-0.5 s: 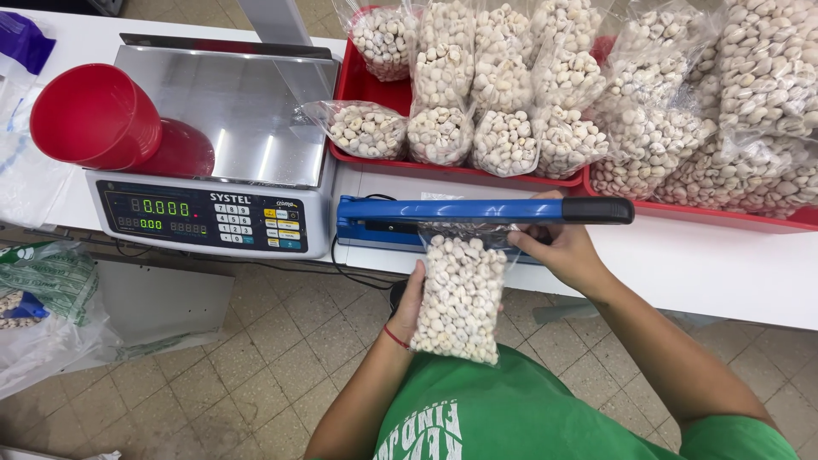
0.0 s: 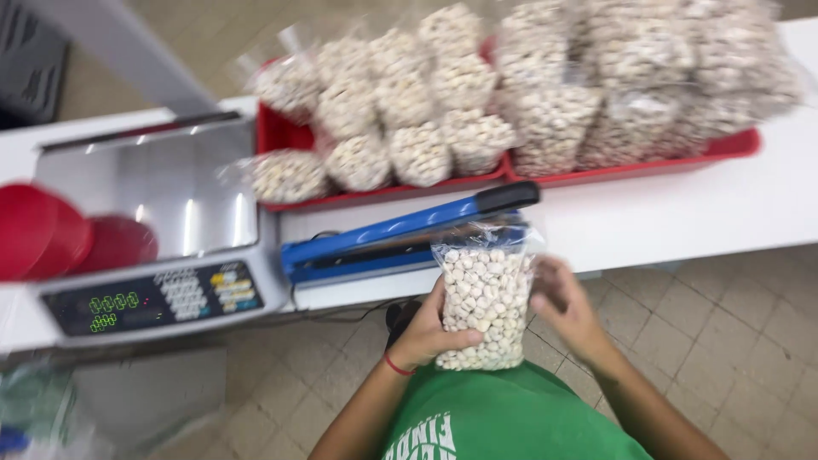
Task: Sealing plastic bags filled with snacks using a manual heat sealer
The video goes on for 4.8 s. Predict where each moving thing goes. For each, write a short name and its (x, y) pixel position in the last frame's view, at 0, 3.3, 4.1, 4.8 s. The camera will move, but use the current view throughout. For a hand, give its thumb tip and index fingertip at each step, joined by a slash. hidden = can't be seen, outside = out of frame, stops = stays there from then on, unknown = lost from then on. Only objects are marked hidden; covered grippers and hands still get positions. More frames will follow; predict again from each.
left hand: (484, 343)/(465, 262) outside outside outside

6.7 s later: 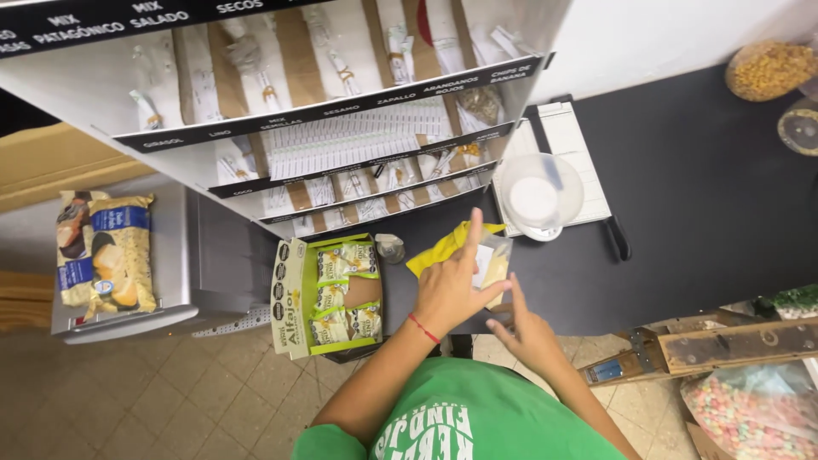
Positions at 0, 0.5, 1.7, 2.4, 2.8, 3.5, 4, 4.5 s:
left hand: (507, 286)/(476, 212) (485, 278)/(462, 207) (420, 314)/(382, 255) (449, 268)/(446, 265) (472, 268)/(469, 268) (486, 151)/(478, 157) (481, 146)/(472, 145) (511, 219)/(511, 222)
right hand: (488, 324)/(511, 276) (496, 296)/(499, 247) (408, 304)/(403, 237) (477, 285)/(502, 230) (492, 297)/(507, 252) (492, 315)/(488, 295) (512, 321)/(510, 303) (535, 276)/(533, 258)

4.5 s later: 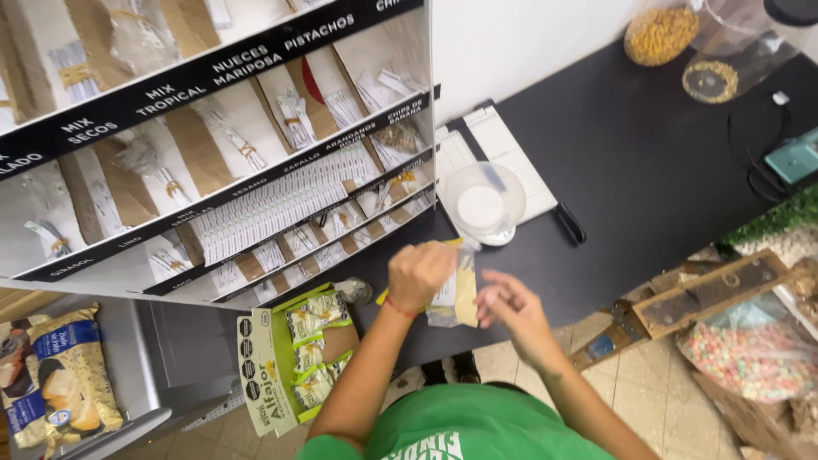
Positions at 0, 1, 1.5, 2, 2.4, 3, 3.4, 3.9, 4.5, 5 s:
rubber-banded bundle of paper labels: (452, 244) (557, 350) outside outside outside outside outside hidden hidden hidden
left hand: (449, 249)/(450, 251) (555, 353)/(566, 338) outside outside outside outside unknown
right hand: (488, 298)/(483, 278) (573, 364)/(582, 346) outside outside outside outside unknown

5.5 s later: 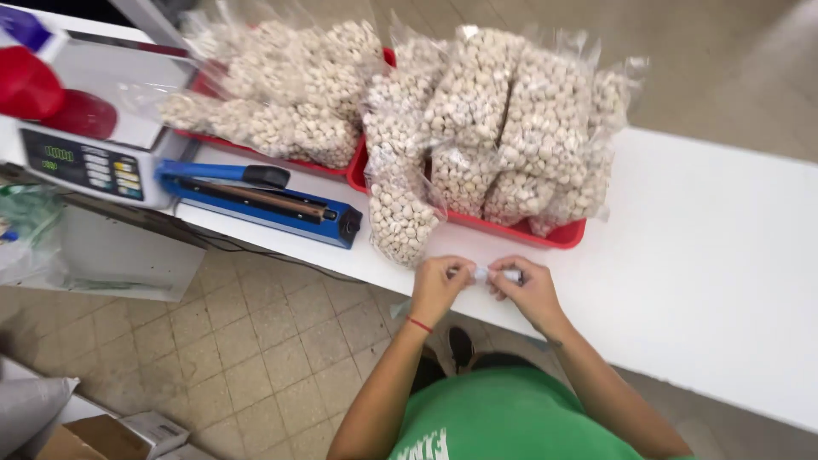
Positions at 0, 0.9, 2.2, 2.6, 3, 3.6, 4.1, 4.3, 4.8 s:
rubber-banded bundle of paper labels: (498, 275) (478, 265) stops
left hand: (471, 271)/(476, 269) (436, 274)/(445, 276) (373, 173)/(373, 175) (365, 173)/(365, 176) (375, 179)/(378, 175) (354, 172)/(356, 152) (360, 177)/(373, 168) (361, 180)/(368, 164) (349, 177)/(354, 161)
right hand: (491, 275)/(491, 270) (455, 291)/(462, 279) (408, 178)/(410, 176) (379, 180)/(377, 172) (388, 198)/(384, 183) (403, 195)/(398, 179) (423, 204)/(428, 189) (427, 200)/(436, 183) (432, 200)/(439, 183)

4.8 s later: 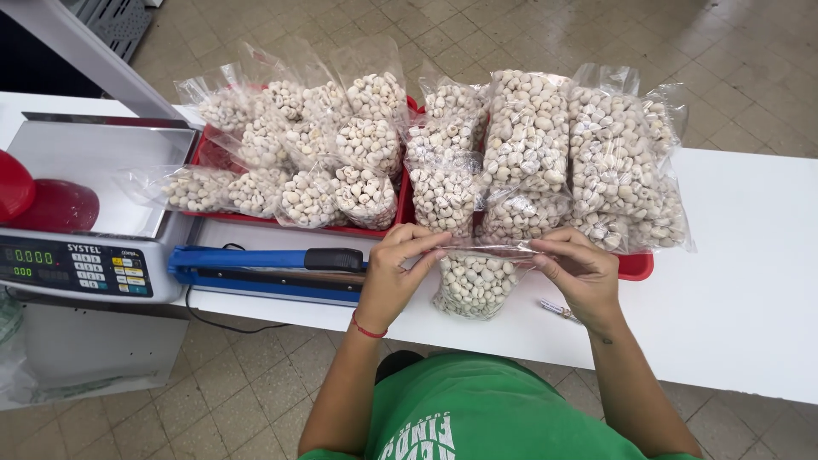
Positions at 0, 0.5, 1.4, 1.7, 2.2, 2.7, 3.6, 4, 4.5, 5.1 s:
clear bag of pistachios: (477, 281) (476, 284) (286, 372) (293, 350) (300, 353) (303, 340) (307, 342) (306, 345) (306, 343) (325, 346)
single white paper label: hidden hidden (275, 333) (293, 293) (296, 288) (296, 279) (301, 282) (300, 284) (300, 282) (324, 291)
blue heat sealer lever: (268, 258) (268, 258) (268, 258) (268, 258) (268, 258) (268, 258) (248, 263) (258, 267) (257, 265) (264, 260)
left hand: (443, 252)/(449, 235) (441, 257)/(444, 250) (211, 325)/(304, 319) (280, 310)/(310, 309) (269, 302)/(313, 315) (266, 291)/(312, 304) (267, 293)/(312, 305) (268, 294)/(311, 305) (267, 296)/(313, 311) (288, 304)/(330, 317)
right hand: (529, 260)/(535, 242) (530, 260)/(532, 252) (284, 321)/(290, 324) (299, 288)/(305, 293) (315, 279)/(320, 291) (324, 275)/(331, 284) (314, 262)/(318, 254) (324, 270)/(326, 261) (328, 272)/(332, 262) (322, 297)/(331, 281)

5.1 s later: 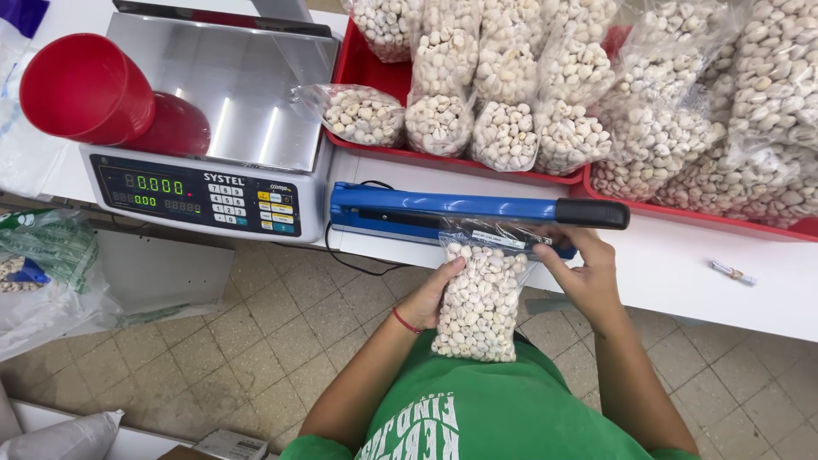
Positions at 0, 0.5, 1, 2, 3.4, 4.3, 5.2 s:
clear bag of pistachios: (482, 294) (492, 287) (515, 277) (516, 278) (445, 296) (452, 268) (478, 263)
single white paper label: (497, 239) (511, 240) (524, 247) (524, 246) hidden (478, 223) (478, 224)
left hand: (465, 251)/(492, 265) (480, 256)/(488, 241) (483, 247)/(482, 229) (479, 242)/(477, 247) (428, 302)/(434, 286) (430, 217)/(429, 215) (479, 259)/(475, 233)
right hand: (535, 249)/(544, 231) (551, 254)/(555, 248) (562, 255)/(563, 247) (563, 253)/(563, 240) (490, 300)/(497, 304) (511, 225)/(523, 233) (513, 222)/(529, 223)

